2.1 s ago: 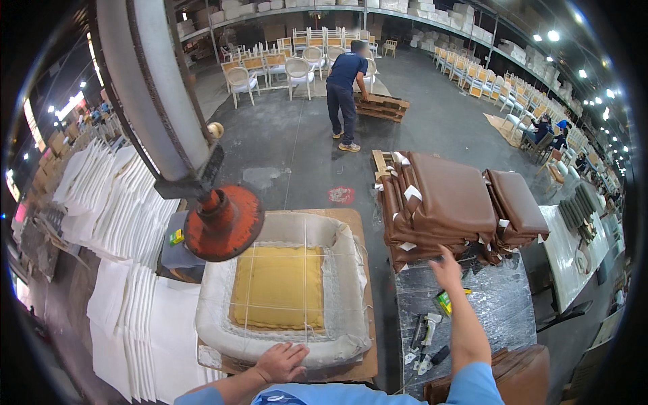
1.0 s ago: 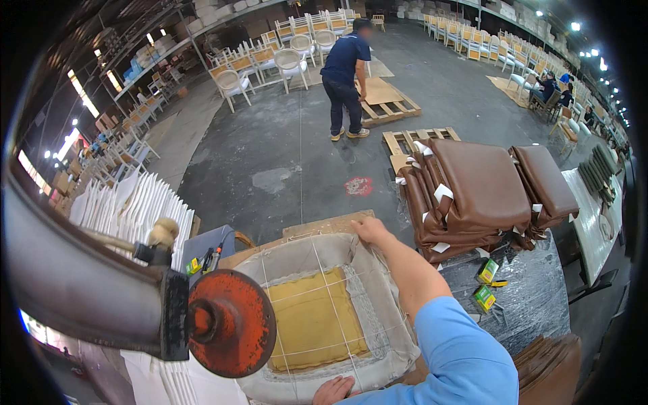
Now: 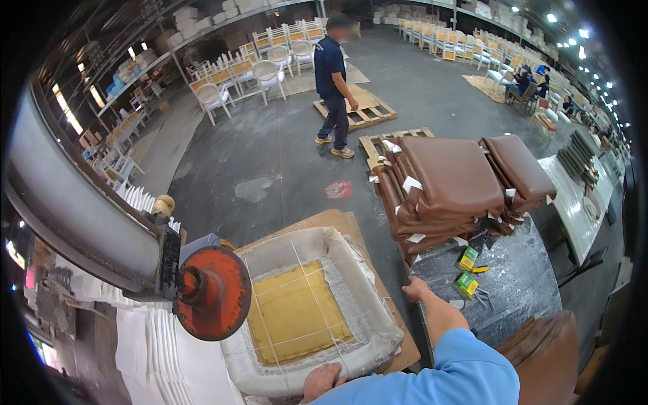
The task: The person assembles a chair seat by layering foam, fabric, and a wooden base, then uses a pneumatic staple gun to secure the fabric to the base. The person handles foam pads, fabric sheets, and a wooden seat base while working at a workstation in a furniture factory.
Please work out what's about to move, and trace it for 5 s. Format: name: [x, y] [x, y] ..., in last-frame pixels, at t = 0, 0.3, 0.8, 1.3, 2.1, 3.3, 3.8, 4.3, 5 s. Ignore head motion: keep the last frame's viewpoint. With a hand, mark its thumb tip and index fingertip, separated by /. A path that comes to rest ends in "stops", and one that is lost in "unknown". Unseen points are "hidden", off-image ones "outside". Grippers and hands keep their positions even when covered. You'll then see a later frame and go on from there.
brown leather sheet with tan backing: [549, 362] [549, 362] [549, 362] [549, 362] [549, 362] [549, 362] [554, 369] [558, 379] [561, 383]
left hand: [343, 376]/[338, 364] [342, 380]/[335, 367] [339, 382]/[331, 370] [343, 381]/[335, 370] [334, 382]/[327, 367] [336, 387]/[328, 370] [335, 386]/[329, 365] [319, 378]/[308, 358] [318, 378]/[313, 356]
right hand: [400, 286]/[407, 273] [376, 265]/[385, 246] [345, 284]/[351, 271] [351, 284]/[357, 273] [452, 330]/[456, 324] [547, 338]/[550, 337] [556, 339]/[550, 344] [544, 355]/[545, 349] [554, 355]/[551, 354]

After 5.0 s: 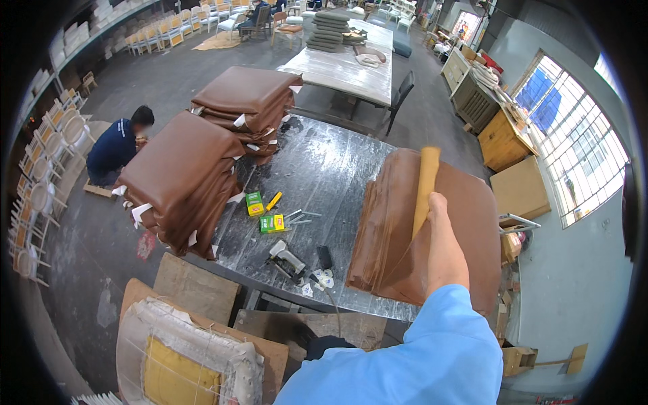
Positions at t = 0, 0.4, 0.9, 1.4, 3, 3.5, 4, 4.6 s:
brown leather sheet with tan backing: [456, 231] [472, 263] hidden outside outside outside [181, 381] [203, 379]
left hand: [250, 401]/[227, 391] [252, 402]/[230, 392] outside/[228, 403] outside unknown
right hand: [428, 189]/[425, 189] [458, 175]/[452, 175] [347, 360]/[333, 355] outside unknown

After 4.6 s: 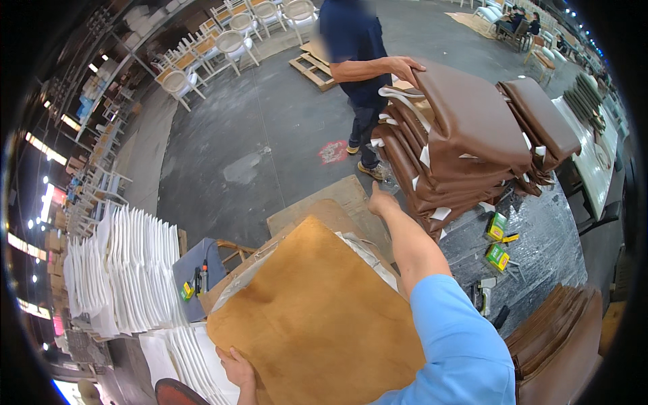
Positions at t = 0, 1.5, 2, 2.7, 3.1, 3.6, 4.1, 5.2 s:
brown leather sheet with tan backing: [316, 319] [306, 318] [298, 318] [303, 319] [302, 323] [302, 321] [318, 310] [303, 326]
left hand: [232, 342]/[213, 338] [235, 340]/[217, 339] [234, 342]/[214, 339] [234, 341]/[213, 338] [234, 344]/[215, 340] [233, 340]/[213, 337] [229, 340]/[210, 336] [211, 335]/[208, 334]
right hand: [376, 202]/[380, 175] [318, 243]/[328, 217] [319, 243]/[331, 214] [322, 243]/[334, 213] [325, 242]/[338, 212] [324, 243]/[337, 213] [338, 216]/[356, 186] [335, 231]/[342, 221]

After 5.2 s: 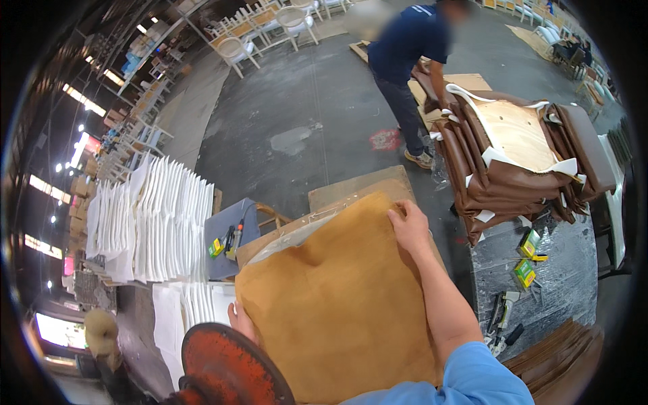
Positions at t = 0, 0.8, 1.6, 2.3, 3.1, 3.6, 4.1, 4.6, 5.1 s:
brown leather sheet with tan backing: [339, 299] [346, 297] [349, 327] [352, 319] [358, 303] [360, 301] [361, 299] [355, 299] [353, 298]
left hand: [239, 295]/[234, 294] [231, 266]/[236, 268] [275, 377]/[276, 370] [244, 330]/[250, 332] [240, 240]/[249, 242] [242, 234]/[250, 236] [246, 230]/[252, 230] [245, 229]/[250, 229] [244, 236]/[247, 234]
right hand: [390, 210]/[398, 203] [415, 201]/[416, 204] [450, 347]/[451, 346] [453, 328]/[451, 329] [420, 218]/[426, 225] [424, 218]/[428, 223] [426, 217]/[430, 223] [424, 209]/[427, 216] [420, 207]/[423, 212]

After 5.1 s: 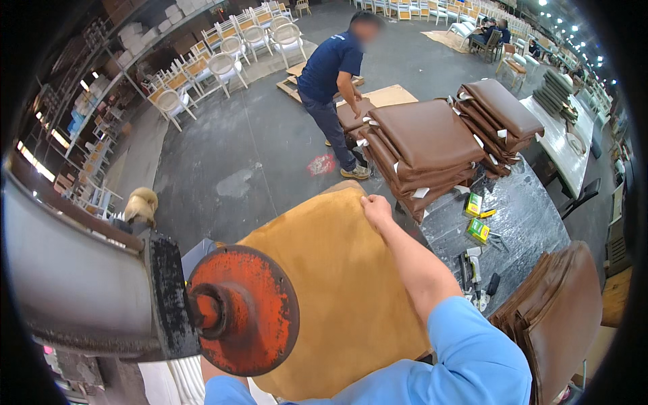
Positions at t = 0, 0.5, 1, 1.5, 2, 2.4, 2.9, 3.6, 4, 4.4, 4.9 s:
brown leather sheet with tan backing: [324, 289] [339, 307] [333, 312] [328, 310] [325, 309] [324, 309] [321, 309] [325, 295] [315, 293] [340, 301] [327, 312]
left hand: [213, 254]/[215, 254] [240, 356]/[248, 359] [261, 381]/[265, 373] [266, 380]/[269, 373] [269, 381]/[272, 374] [263, 380]/[269, 383] [230, 327]/[238, 332] [208, 273]/[223, 278] [202, 271]/[215, 275] [238, 350]/[242, 349] [271, 387]/[273, 381]
right hand: [359, 196]/[363, 201] [424, 271]/[422, 280] [438, 310]/[440, 311] [438, 306]/[437, 307] [438, 303]/[438, 306] [436, 289]/[435, 293] [395, 234]/[401, 237] [358, 189]/[370, 199] [343, 195]/[348, 198] [418, 279]/[418, 271] [435, 311]/[436, 313]

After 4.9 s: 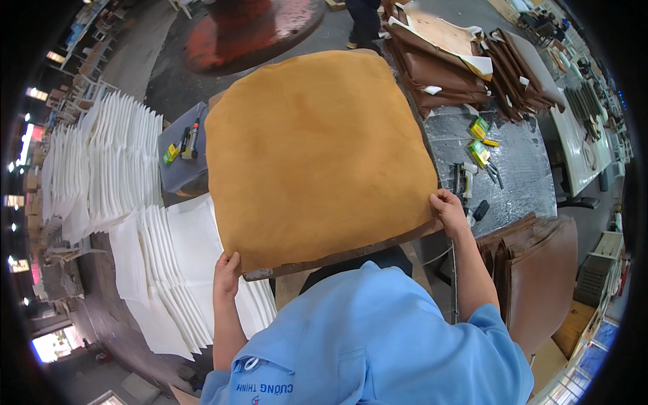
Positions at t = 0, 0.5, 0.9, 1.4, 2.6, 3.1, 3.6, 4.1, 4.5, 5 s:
brown leather sheet with tan backing: [316, 160] [317, 158] [312, 154] [313, 163] [316, 156] [317, 154] [320, 151] [306, 150] stops
left hand: [238, 249]/[241, 242] [227, 241]/[231, 241] [206, 166]/[211, 176] [211, 172]/[218, 179] [212, 138]/[220, 142] [209, 136]/[221, 139] [205, 166]/[214, 170] [245, 219]/[229, 208] [236, 201]/[218, 195] [262, 229]/[243, 217]
right hand: [429, 193]/[429, 197] [432, 186]/[430, 188] [413, 109]/[416, 119] [408, 112]/[410, 122] [405, 98]/[404, 109] [405, 97]/[405, 110] [423, 118]/[424, 124] [412, 173]/[421, 146] [403, 148]/[407, 120] [304, 244]/[279, 215]

